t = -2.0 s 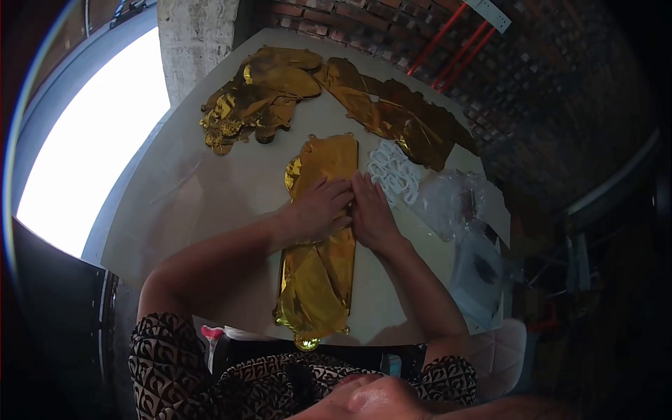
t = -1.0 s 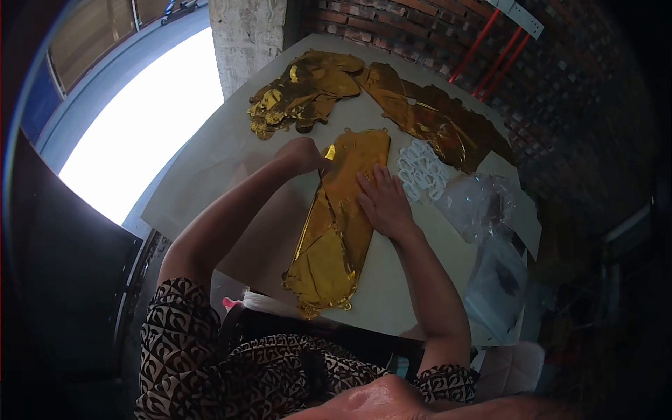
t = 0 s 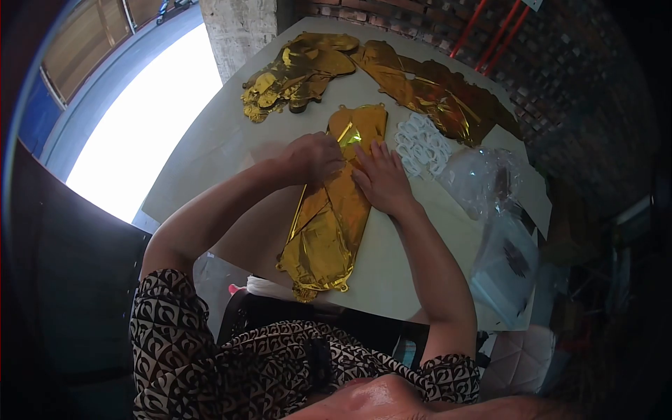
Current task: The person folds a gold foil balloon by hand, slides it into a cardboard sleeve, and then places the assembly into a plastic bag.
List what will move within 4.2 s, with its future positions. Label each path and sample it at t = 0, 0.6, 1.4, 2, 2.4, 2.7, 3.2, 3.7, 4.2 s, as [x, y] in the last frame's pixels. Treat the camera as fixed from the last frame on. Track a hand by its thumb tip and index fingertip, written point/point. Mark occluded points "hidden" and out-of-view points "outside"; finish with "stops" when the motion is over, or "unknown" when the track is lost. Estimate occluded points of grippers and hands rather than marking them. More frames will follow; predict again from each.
gold foil balloon: [336, 197] [337, 191] [332, 192] [326, 195] [329, 193] [342, 198] [334, 195] [336, 190] [335, 248]
left hand: [333, 169]/[338, 162] [340, 163]/[357, 143] [338, 161]/[354, 142] [351, 165]/[367, 151] [351, 164]/[367, 151] [350, 164]/[367, 151] [350, 165]/[367, 151] [350, 166]/[365, 150] [340, 232]/[360, 210]
right hand: [356, 171]/[358, 146] [356, 174]/[356, 152] [324, 226]/[319, 188] [322, 230]/[310, 186] [295, 268]/[280, 216] [280, 325]/[263, 274] [372, 208]/[353, 189] [353, 219]/[319, 200] [347, 291]/[317, 269]

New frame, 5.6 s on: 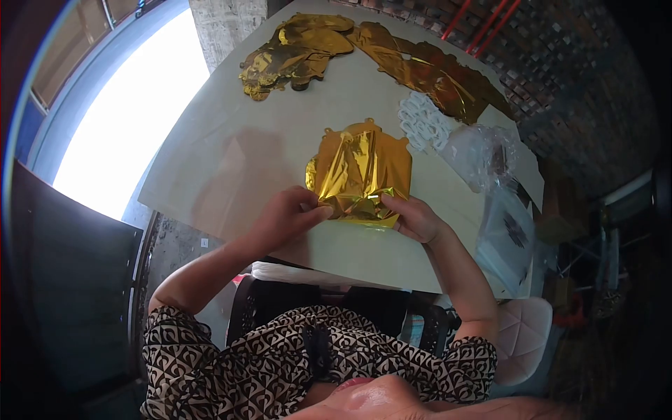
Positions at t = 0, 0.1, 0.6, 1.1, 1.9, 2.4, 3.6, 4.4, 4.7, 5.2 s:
gold foil balloon: [360, 176] [359, 175] [357, 173] [350, 176] [366, 166] [367, 173] [363, 196] [364, 199] [359, 197] [361, 184]
left hand: [330, 210]/[315, 213] [329, 205]/[316, 208] [324, 207]/[316, 216] [323, 207]/[313, 215] [345, 217]/[340, 203] [325, 220]/[320, 196] [326, 174]/[313, 165] [327, 177]/[319, 161] [340, 167]/[340, 158] [331, 196]/[329, 195]
right hand: [384, 194]/[363, 194] [385, 194]/[364, 194] [390, 195]/[376, 189] [388, 183]/[380, 179] [398, 193]/[388, 165] [399, 202]/[390, 167] [403, 190]/[376, 182] [392, 197]/[378, 189] [404, 210]/[384, 188] [398, 187]/[376, 181]

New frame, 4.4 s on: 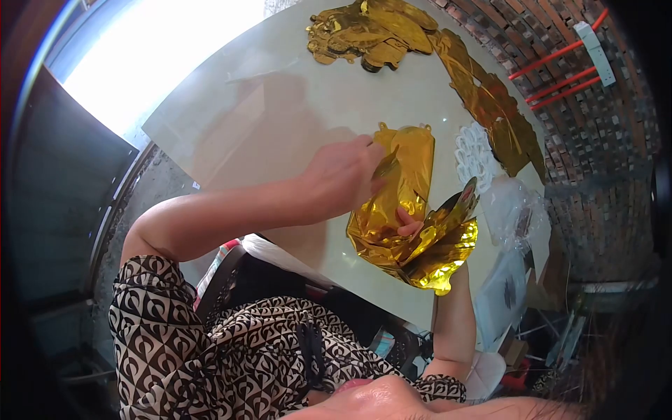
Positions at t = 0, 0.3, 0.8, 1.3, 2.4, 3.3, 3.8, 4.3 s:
gold foil balloon: [402, 218] [402, 218] [406, 203] [409, 194] stops
left hand: [378, 184]/[374, 162] [398, 180]/[397, 168] [373, 206]/[369, 202] [362, 207]/[359, 204] [361, 198]/[361, 190] [374, 266]/[400, 220] stops
right hand: [426, 226]/[412, 209] [438, 247]/[427, 217] [440, 220]/[417, 203] [442, 207]/[420, 200] [423, 230]/[423, 224] [426, 221]/[423, 235] [430, 215]/[425, 225] [426, 207]/[420, 208]

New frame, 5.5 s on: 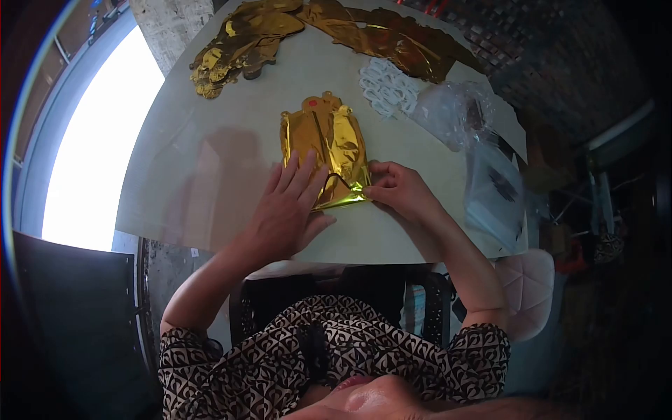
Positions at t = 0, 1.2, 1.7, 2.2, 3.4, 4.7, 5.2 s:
left hand: [329, 221]/[323, 168] [348, 199]/[351, 155] [347, 199]/[351, 152] [345, 201]/[350, 160] [322, 151]/[326, 133] [344, 231]/[343, 187] unknown
right hand: [365, 191]/[369, 172] [361, 157]/[368, 170] [348, 143]/[352, 148] [347, 142]/[349, 147] [357, 201]/[348, 165] [310, 111]/[287, 131] [349, 95]/[348, 101]

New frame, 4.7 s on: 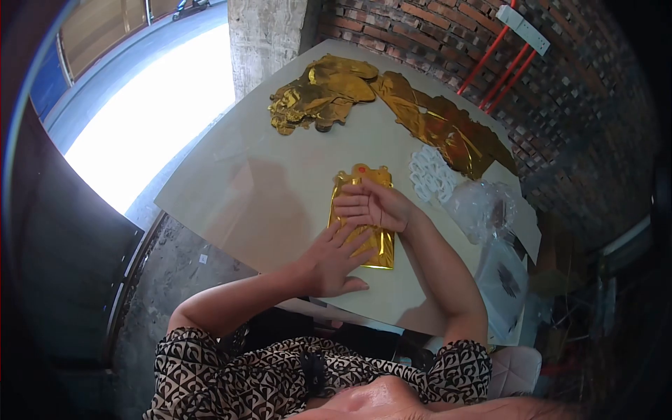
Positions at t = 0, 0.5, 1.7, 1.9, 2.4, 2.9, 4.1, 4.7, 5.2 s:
gold foil balloon: [362, 218] hidden [396, 223] [377, 294] stops
right hand: [366, 179]/[342, 189] [400, 174]/[396, 179] [424, 248]/[431, 241] [409, 301]/[409, 297] [409, 302]/[409, 300] [408, 328]/[402, 320] [404, 330]/[395, 322] [400, 327]/[383, 314] [401, 327]/[384, 315]

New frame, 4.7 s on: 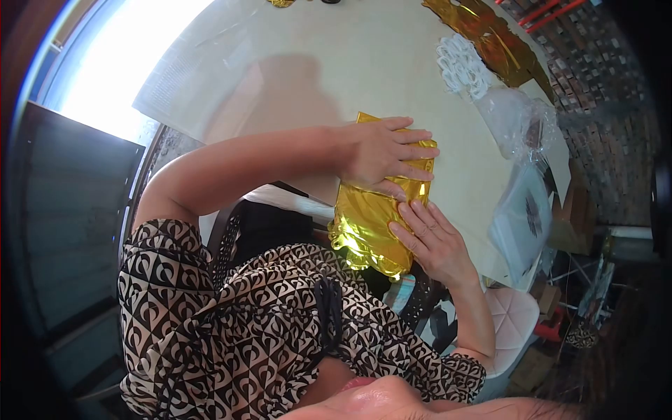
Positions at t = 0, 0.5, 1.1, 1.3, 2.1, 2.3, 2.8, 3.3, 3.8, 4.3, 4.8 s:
gold foil balloon: [383, 194] [383, 192] [390, 188] [390, 192] [394, 183] [398, 169] [397, 166] stops
right hand: [413, 242]/[394, 222] [414, 242]/[395, 224] [415, 240]/[398, 221] [416, 239]/[400, 221] [424, 232]/[426, 214] [424, 225]/[430, 218] [426, 200]/[427, 201] [430, 193]/[429, 203] [424, 199]/[425, 202] [431, 182]/[429, 186] [431, 181]/[436, 187]

